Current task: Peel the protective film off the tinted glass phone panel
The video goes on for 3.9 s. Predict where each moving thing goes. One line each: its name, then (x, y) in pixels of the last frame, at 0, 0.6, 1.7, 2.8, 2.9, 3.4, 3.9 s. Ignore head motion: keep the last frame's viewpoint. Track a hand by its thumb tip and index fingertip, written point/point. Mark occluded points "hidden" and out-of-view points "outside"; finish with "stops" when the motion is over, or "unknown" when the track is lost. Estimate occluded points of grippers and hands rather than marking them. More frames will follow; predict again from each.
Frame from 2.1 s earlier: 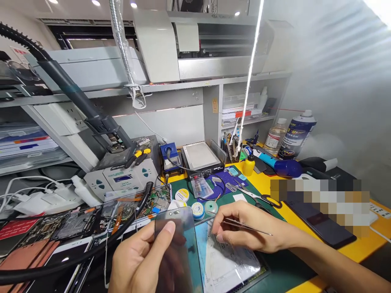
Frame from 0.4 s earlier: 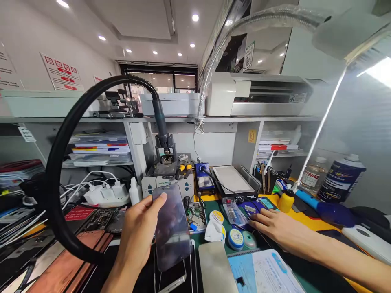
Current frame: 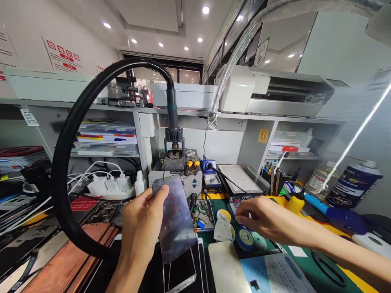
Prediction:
tinted glass phone panel: (175, 218) (172, 218) hidden (275, 277) (279, 282) outside (300, 282)
left hand: (169, 185)/(169, 191) (167, 187)/(160, 204) unknown
right hand: (237, 216)/(241, 224) (204, 227)/(205, 221) (233, 219)/(243, 226) (272, 223)/(281, 241) (272, 222)/(280, 240) (274, 223)/(283, 241) (288, 239)/(287, 247)

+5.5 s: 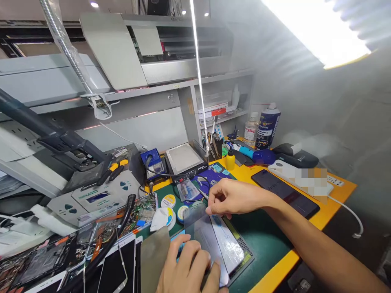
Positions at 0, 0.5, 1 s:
right hand: (207, 214)/(215, 214) (209, 212)/(215, 213) (208, 220)/(211, 221)

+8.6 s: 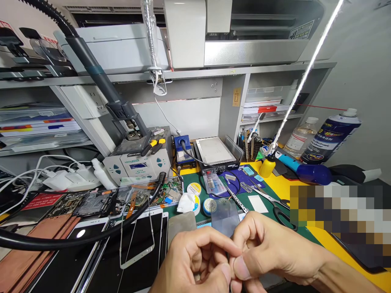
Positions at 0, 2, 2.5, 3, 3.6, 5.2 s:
tinted glass phone panel: (227, 238) (225, 236) (226, 236) (226, 239) (226, 239) (234, 244)
right hand: (235, 279)/(232, 280) (233, 260)/(235, 268) (219, 232)/(225, 243) (226, 237)/(218, 240) (226, 234)/(223, 242) (250, 199)/(250, 206)

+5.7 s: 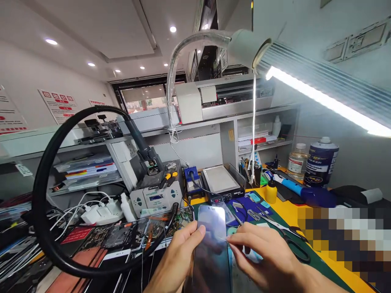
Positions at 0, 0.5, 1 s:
tinted glass phone panel: (212, 251) (200, 241) (205, 247)
left hand: (205, 224)/(207, 224) (189, 216)/(205, 212) (190, 220)/(207, 210)
right hand: (236, 244)/(227, 246) (223, 236)/(214, 238) (225, 249)/(212, 237)

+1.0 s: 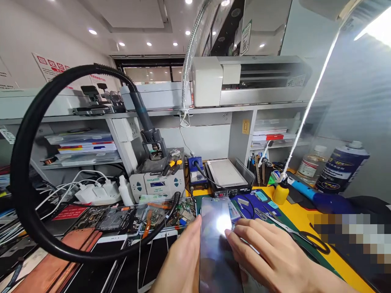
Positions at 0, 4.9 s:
tinted glass phone panel: (218, 248) (229, 252)
left hand: (201, 216)/(218, 206) (229, 241)/(233, 257)
right hand: (245, 255)/(226, 238) (237, 229)/(248, 247)

